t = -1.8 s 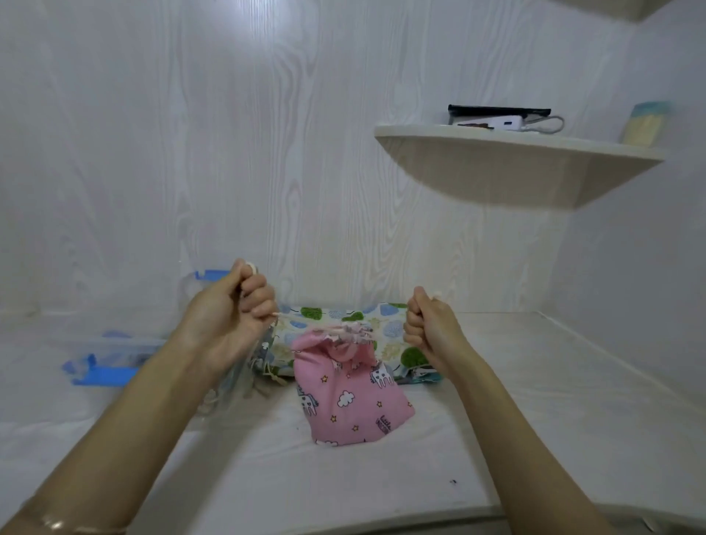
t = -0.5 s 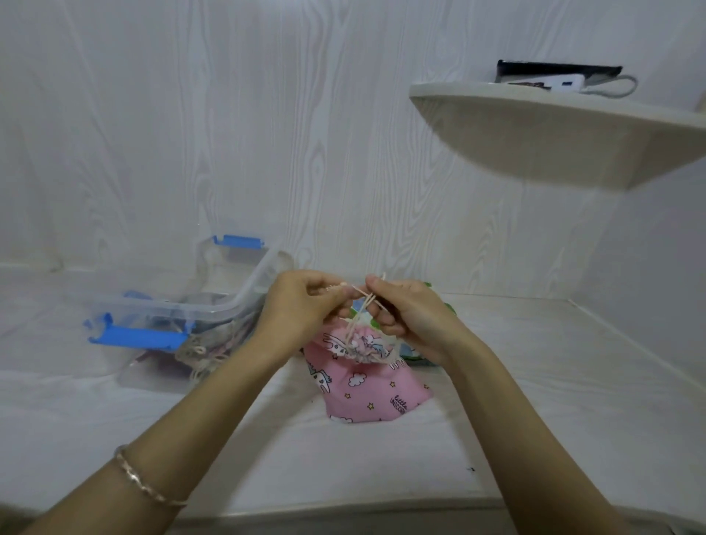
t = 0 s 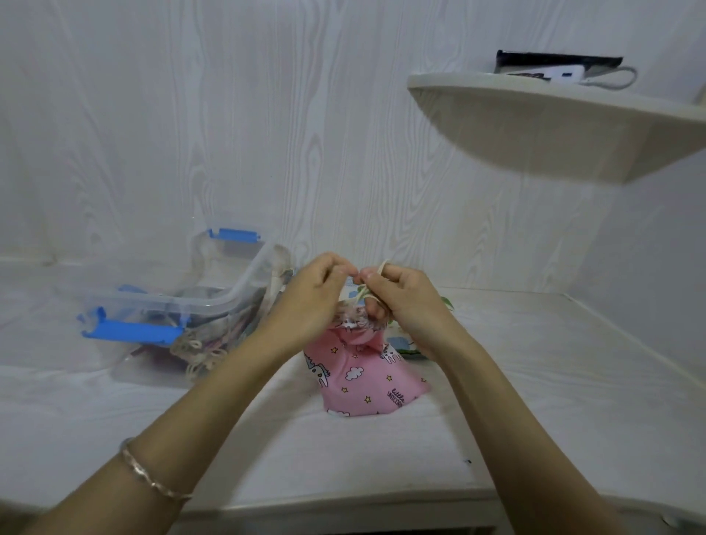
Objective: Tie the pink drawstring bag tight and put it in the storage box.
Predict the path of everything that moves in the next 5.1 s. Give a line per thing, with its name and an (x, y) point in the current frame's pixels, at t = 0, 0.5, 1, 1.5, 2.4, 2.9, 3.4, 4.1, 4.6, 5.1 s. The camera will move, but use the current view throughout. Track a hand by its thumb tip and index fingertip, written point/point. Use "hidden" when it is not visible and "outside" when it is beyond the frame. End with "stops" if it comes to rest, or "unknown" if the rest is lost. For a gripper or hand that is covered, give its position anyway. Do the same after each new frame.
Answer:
pink unicorn-print drawstring bag: (362, 367) (361, 371) (359, 369) (358, 371) (360, 377) (357, 372) (359, 370) (355, 379) (355, 382) (360, 382)
left hand: (345, 264)/(355, 273) (355, 295)/(349, 313) (354, 286)/(344, 309) (346, 279)/(337, 310) (346, 305)/(341, 308) (340, 291)/(347, 285) (318, 302)/(321, 318) (353, 314)/(348, 332) (357, 330)/(338, 351) (356, 338)/(342, 349)
right hand: (363, 272)/(354, 286) (366, 309)/(352, 284) (367, 303)/(360, 284) (349, 297)/(346, 281) (360, 329)/(381, 337) (359, 297)/(344, 312) (374, 292)/(364, 303) (359, 319)/(351, 303) (352, 327)/(340, 323) (354, 332)/(353, 343)

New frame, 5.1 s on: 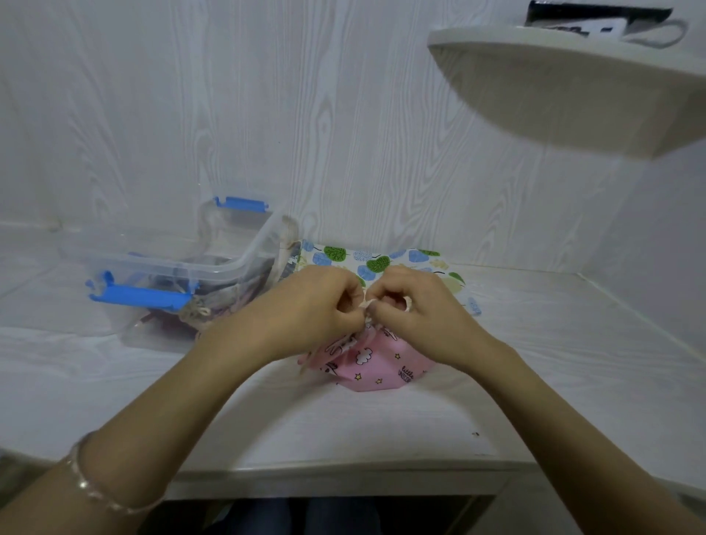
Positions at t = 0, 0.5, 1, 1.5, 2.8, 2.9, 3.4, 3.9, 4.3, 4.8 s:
pink unicorn-print drawstring bag: (371, 353) (366, 350) (364, 350) (364, 350) (381, 353) (381, 353) (377, 354) (361, 357) (358, 363) (354, 366)
left hand: (368, 309)/(353, 319) (362, 294)/(348, 314) (362, 293)/(360, 297) (363, 287)/(364, 306) (362, 303)/(361, 307) (359, 306)/(357, 311) (362, 309)/(367, 293) (366, 324)/(346, 298) (365, 340)/(369, 324) (358, 358)/(373, 328)
right hand: (366, 303)/(364, 314) (366, 293)/(356, 283) (362, 299)/(354, 305) (363, 281)/(356, 274) (369, 285)/(390, 308) (358, 303)/(393, 322) (360, 316)/(359, 319) (368, 327)/(359, 316) (363, 335)/(346, 320) (355, 348)/(344, 344)

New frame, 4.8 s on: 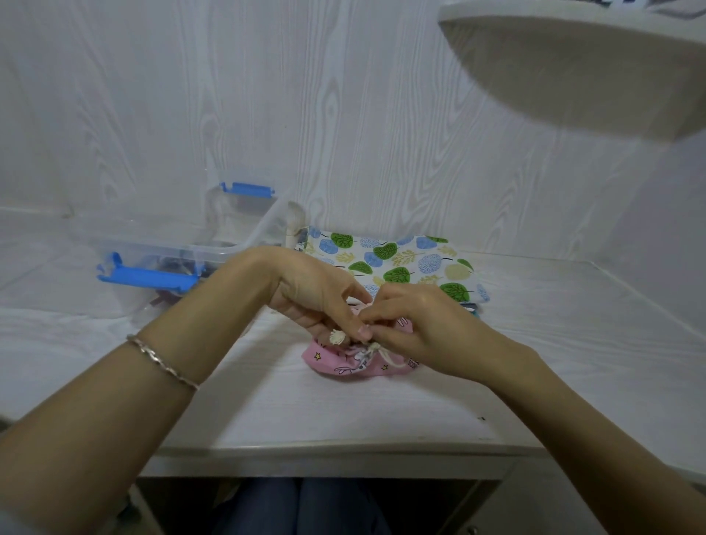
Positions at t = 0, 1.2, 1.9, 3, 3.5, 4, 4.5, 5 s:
pink unicorn-print drawstring bag: (360, 349) (371, 339) (360, 341) (377, 303) (358, 133) (224, 132) (204, 188) (226, 243)
left hand: (364, 341)/(379, 313) (364, 289)/(368, 292) (364, 290)/(364, 300) (329, 283)/(355, 344) (306, 99)/(405, 156) (194, 84)/(266, 146) (219, 162)/(222, 211) (197, 284)/(226, 279)
right hand: (361, 331)/(350, 327) (369, 299)/(358, 310) (360, 296)/(357, 285) (362, 243)/(371, 248) (356, 77)/(354, 60) (240, 118)/(246, 118) (207, 181)/(222, 182) (243, 250)/(242, 245)

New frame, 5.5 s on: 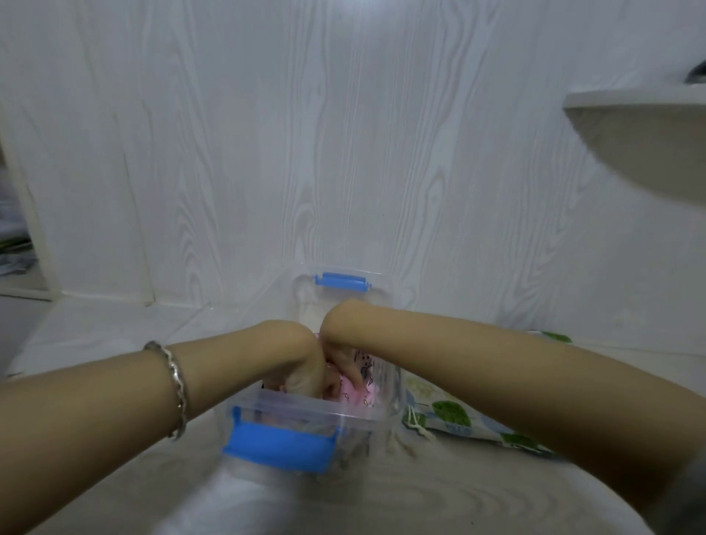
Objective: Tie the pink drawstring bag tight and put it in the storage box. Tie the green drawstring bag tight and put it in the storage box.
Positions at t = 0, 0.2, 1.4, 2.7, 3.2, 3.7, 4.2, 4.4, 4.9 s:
pink unicorn-print drawstring bag: (350, 383) (354, 377) (473, 478) stops
green tree-print drawstring bag: (474, 417) (474, 417) (584, 402) outside (601, 496) (611, 529) outside outside outside
left hand: (301, 422)/(328, 396) (314, 422)/(319, 409) (445, 361)/(448, 351) (508, 175)/(533, 195) (413, 279)/(437, 285) (351, 234)/(383, 245) (656, 400)/(626, 382) outside (571, 298)/(597, 314)
right hand: (353, 391)/(341, 367) (342, 382)/(336, 362) (465, 381)/(453, 344) outside outside (652, 385)/(667, 426) (641, 282)/(644, 322) (621, 244)/(608, 278) (573, 386)/(559, 372)

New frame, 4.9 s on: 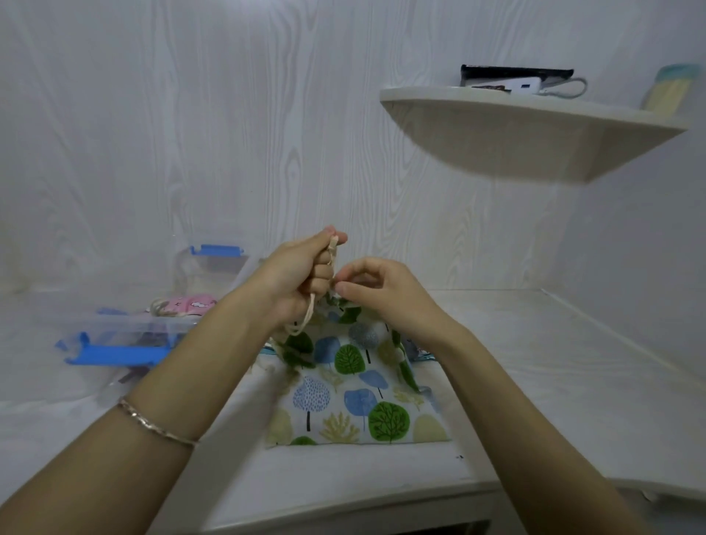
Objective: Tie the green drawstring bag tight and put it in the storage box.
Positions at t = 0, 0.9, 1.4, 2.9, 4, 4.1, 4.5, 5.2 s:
green tree-print drawstring bag: (355, 377) (351, 388) (355, 388) (345, 399) (351, 396) (350, 397) (352, 400) (356, 402)
left hand: (334, 230)/(347, 239) (310, 201)/(333, 209) (369, 264)/(366, 289) (327, 333)/(331, 342) (309, 345)/(322, 350) (318, 352)/(326, 358) (325, 339)/(315, 343) (373, 360)/(376, 342)
right hand: (335, 288)/(334, 283) (348, 304)/(330, 309) (366, 293)/(353, 315) (339, 343)/(334, 313) (387, 299)/(362, 315) (359, 313)/(344, 328) (346, 374)/(370, 384) (360, 338)/(351, 365)

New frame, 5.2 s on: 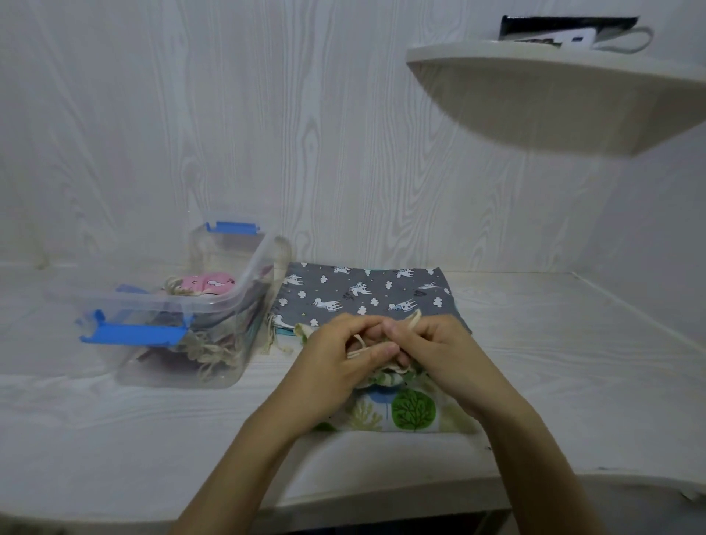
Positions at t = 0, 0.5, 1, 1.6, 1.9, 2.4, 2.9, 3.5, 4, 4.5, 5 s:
left hand: (400, 346)/(402, 326) (385, 355)/(380, 358) (368, 353)/(373, 365) (382, 354)/(382, 366) (377, 352)/(373, 367) (356, 338)/(353, 353) (363, 368)/(355, 378) (381, 358)/(395, 304) (375, 359)/(354, 342) (374, 366)/(368, 345) (371, 355)/(367, 361)
right hand: (385, 322)/(375, 349) (374, 303)/(371, 275) (376, 355)/(358, 333) (388, 353)/(366, 357) (380, 353)/(384, 346) (410, 333)/(409, 348) (368, 371)/(392, 392) (379, 373)/(373, 371) (374, 362)/(364, 353) (375, 354)/(371, 367) (366, 359)/(372, 362)

